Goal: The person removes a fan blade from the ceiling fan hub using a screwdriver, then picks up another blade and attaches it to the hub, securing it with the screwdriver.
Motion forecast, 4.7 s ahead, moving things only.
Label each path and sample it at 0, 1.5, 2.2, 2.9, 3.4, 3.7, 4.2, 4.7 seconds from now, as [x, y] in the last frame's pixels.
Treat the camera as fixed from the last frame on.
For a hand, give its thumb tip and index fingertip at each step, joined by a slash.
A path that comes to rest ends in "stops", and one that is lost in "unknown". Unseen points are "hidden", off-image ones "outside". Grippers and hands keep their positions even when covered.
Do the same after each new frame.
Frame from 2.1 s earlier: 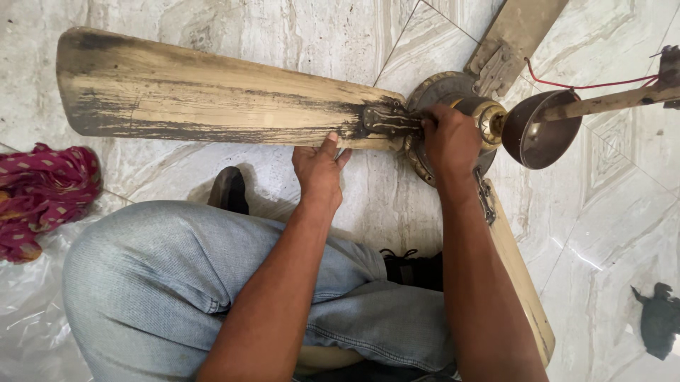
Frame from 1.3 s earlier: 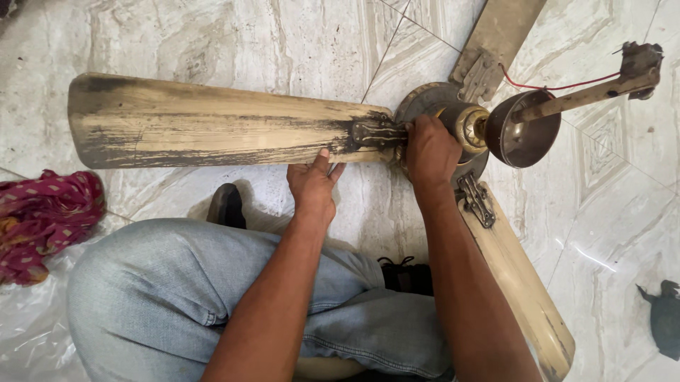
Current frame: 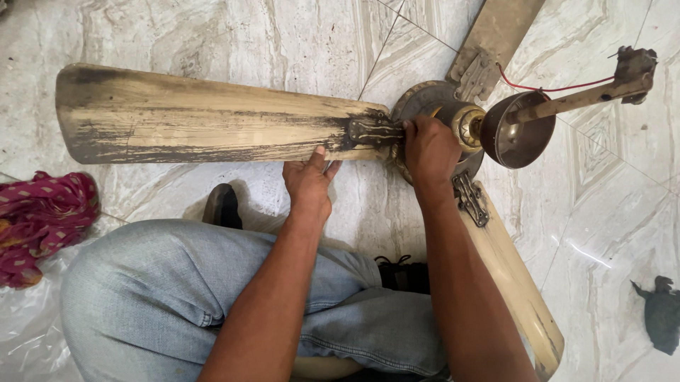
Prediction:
left hand: [322, 147]/[313, 137] [322, 148]/[310, 135] [321, 148]/[310, 135] [322, 148]/[311, 137] [318, 153]/[305, 139] [317, 152]/[300, 138] [315, 152]/[297, 136] [318, 152]/[303, 138]
right hand: [406, 122]/[414, 129] [405, 120]/[412, 126] [404, 122]/[411, 126] [402, 123]/[413, 133] [514, 236]/[506, 234] outside outside outside

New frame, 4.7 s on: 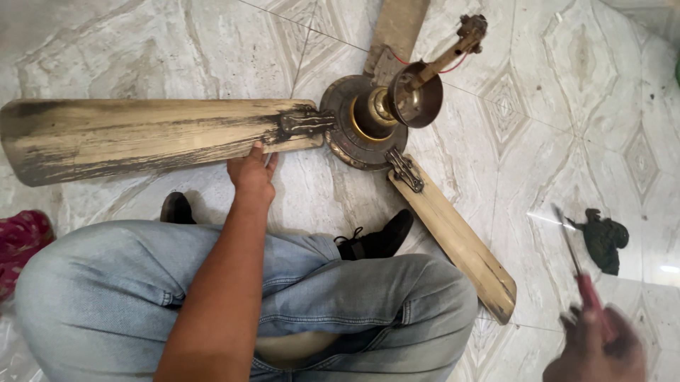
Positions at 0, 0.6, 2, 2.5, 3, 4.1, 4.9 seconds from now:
red-handled screwdriver: [584, 284] [386, 76] [358, 99] [354, 100] [343, 95] [347, 89] [351, 88]
right hand: [590, 310]/[586, 314] [410, 87]/[423, 52] [377, 107]/[380, 85] [376, 109]/[376, 88] [357, 99]/[357, 72] [359, 89]/[362, 70] [355, 89]/[374, 62]

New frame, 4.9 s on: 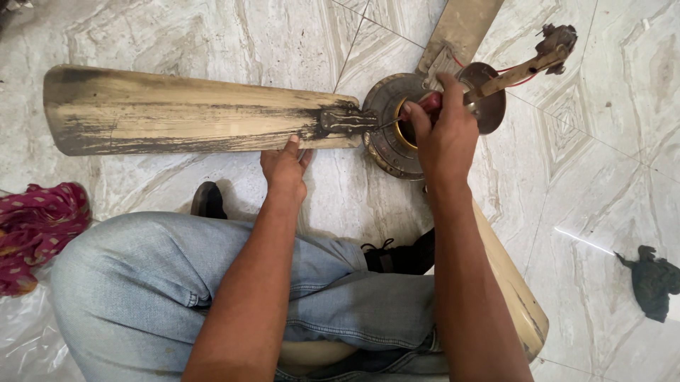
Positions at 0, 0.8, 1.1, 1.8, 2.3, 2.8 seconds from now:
right hand: [412, 105]/[439, 79] [413, 111]/[429, 65] [414, 112]/[425, 72] [411, 117]/[432, 76] [408, 108]/[430, 87] [406, 108]/[430, 80]

